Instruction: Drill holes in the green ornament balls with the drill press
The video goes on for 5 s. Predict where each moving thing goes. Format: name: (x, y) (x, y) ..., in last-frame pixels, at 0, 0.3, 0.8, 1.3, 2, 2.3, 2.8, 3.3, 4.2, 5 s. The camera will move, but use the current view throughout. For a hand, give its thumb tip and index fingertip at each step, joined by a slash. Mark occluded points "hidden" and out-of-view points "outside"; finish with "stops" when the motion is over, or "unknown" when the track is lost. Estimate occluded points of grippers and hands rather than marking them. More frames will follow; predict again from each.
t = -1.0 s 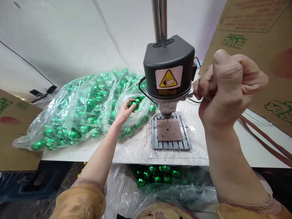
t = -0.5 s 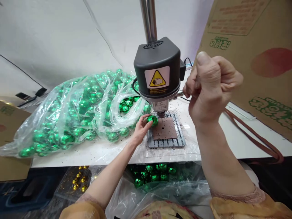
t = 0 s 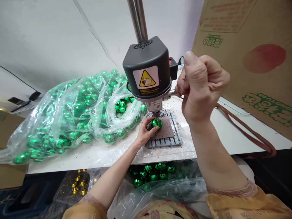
shiny green ornament ball: (156, 123) (159, 124) (160, 125) (160, 125) (160, 125) (158, 163) hidden hidden hidden hidden
shiny green ornament ball: hidden hidden hidden hidden hidden hidden hidden (125, 106) (156, 124) (160, 125)
left hand: (159, 127)/(155, 119) (163, 129)/(158, 120) (164, 130)/(159, 120) (164, 130)/(159, 120) (164, 129)/(158, 120) (162, 169)/(160, 155) (128, 120)/(129, 117) (131, 105)/(128, 104) (159, 127)/(155, 117) (164, 130)/(159, 119)
right hand: (188, 55)/(190, 89) (188, 55)/(190, 89) (189, 88)/(198, 111) (187, 99)/(198, 116) (185, 76)/(194, 102) (183, 50)/(193, 84) (186, 57)/(194, 87) (188, 56)/(191, 87) (188, 54)/(194, 90) (188, 82)/(194, 108)

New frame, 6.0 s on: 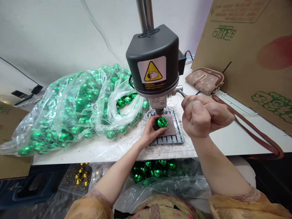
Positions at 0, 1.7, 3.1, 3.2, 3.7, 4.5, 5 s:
drill press feed lever: (182, 93) (179, 84) (183, 89) (183, 89) (183, 91) (181, 94) (181, 91)
shiny green ornament ball: hidden (130, 99) (160, 120) (162, 122) stops
left hand: (167, 128)/(161, 117) (133, 97)/(132, 96) (162, 122)/(158, 115) (164, 126)/(159, 116) stops
right hand: (190, 104)/(202, 120) (201, 57)/(201, 94) (200, 59)/(206, 96) (201, 57)/(205, 94) (198, 81)/(206, 109) (191, 103)/(205, 120) (197, 78)/(203, 107)

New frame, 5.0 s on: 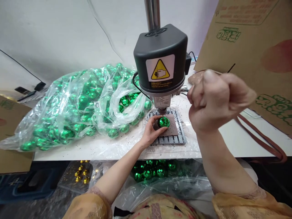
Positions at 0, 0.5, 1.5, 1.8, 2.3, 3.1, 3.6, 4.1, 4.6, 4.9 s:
shiny green ornament ball: (164, 123) (147, 173) hidden hidden hidden hidden hidden hidden hidden hidden
shiny green ornament ball: hidden hidden (131, 99) (137, 108) (155, 119) (163, 122) (164, 123) (164, 123) (164, 122) (159, 125)
left hand: (167, 127)/(162, 117) (147, 183)/(151, 174) (134, 99)/(134, 99) (135, 101)/(139, 101) (158, 122)/(155, 114) (167, 127)/(163, 116) (168, 128)/(163, 117) (168, 128)/(163, 117) (168, 128)/(163, 117) (165, 128)/(158, 119)
right hand: (205, 77)/(209, 106) (212, 55)/(212, 88) (211, 61)/(207, 98) (212, 61)/(209, 98) (210, 63)/(211, 97) (211, 66)/(208, 97) (205, 87)/(211, 111) (198, 100)/(210, 119) (197, 105)/(207, 124) (205, 49)/(209, 86)

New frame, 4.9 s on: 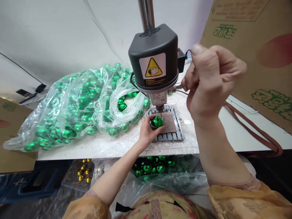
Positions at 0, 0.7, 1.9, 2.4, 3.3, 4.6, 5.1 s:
shiny green ornament ball: hidden hidden (149, 117) (156, 116) (161, 118) stops
left hand: (163, 126)/(156, 117) (137, 136)/(138, 136) (142, 111)/(148, 110) (159, 119)/(154, 109) (163, 121)/(158, 112) (166, 126)/(161, 115) (166, 126)/(161, 115)
right hand: (194, 47)/(199, 82) (198, 52)/(198, 84) (197, 53)/(202, 89) (199, 56)/(199, 88) (202, 55)/(200, 91) (195, 84)/(204, 108) (189, 100)/(202, 117)

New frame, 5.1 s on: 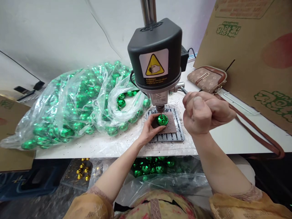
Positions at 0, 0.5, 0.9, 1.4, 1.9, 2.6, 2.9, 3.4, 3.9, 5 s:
shiny green ornament ball: (162, 120) (163, 120) (151, 169) hidden hidden hidden hidden hidden hidden hidden
shiny green ornament ball: (121, 103) (121, 103) (121, 103) (121, 103) (127, 100) (157, 116) (161, 120) (163, 120) (163, 120) (155, 137)
left hand: (166, 126)/(161, 115) (167, 126)/(161, 115) (152, 174)/(153, 163) (128, 116)/(133, 114) (130, 98)/(129, 96) (159, 120)/(156, 110) (165, 125)/(161, 114) (166, 125)/(161, 114) (167, 125)/(162, 114) (161, 144)/(157, 132)
right hand: (191, 101)/(205, 118) (194, 90)/(202, 113) (201, 56)/(208, 90) (203, 59)/(203, 92) (203, 62)/(204, 96) (206, 61)/(206, 94) (204, 62)/(208, 94) (203, 74)/(206, 105) (196, 93)/(204, 114) (201, 49)/(205, 85)

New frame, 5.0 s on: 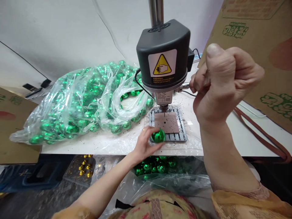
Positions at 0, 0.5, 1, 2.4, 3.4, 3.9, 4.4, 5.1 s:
shiny green ornament ball: hidden hidden hidden (160, 117) (165, 120) (166, 120) (166, 119) (158, 156)
left hand: (163, 143)/(160, 131) (138, 135)/(142, 129) (142, 103)/(143, 100) (161, 115)/(159, 111) (168, 124)/(164, 114) (168, 124)/(164, 114) (168, 124)/(164, 114) (163, 162)/(163, 151)
right hand: (209, 49)/(212, 84) (213, 49)/(206, 86) (213, 49)/(206, 86) (217, 53)/(208, 90) (216, 64)/(211, 99) (206, 86)/(214, 110) (196, 102)/(207, 118) (211, 45)/(212, 81)

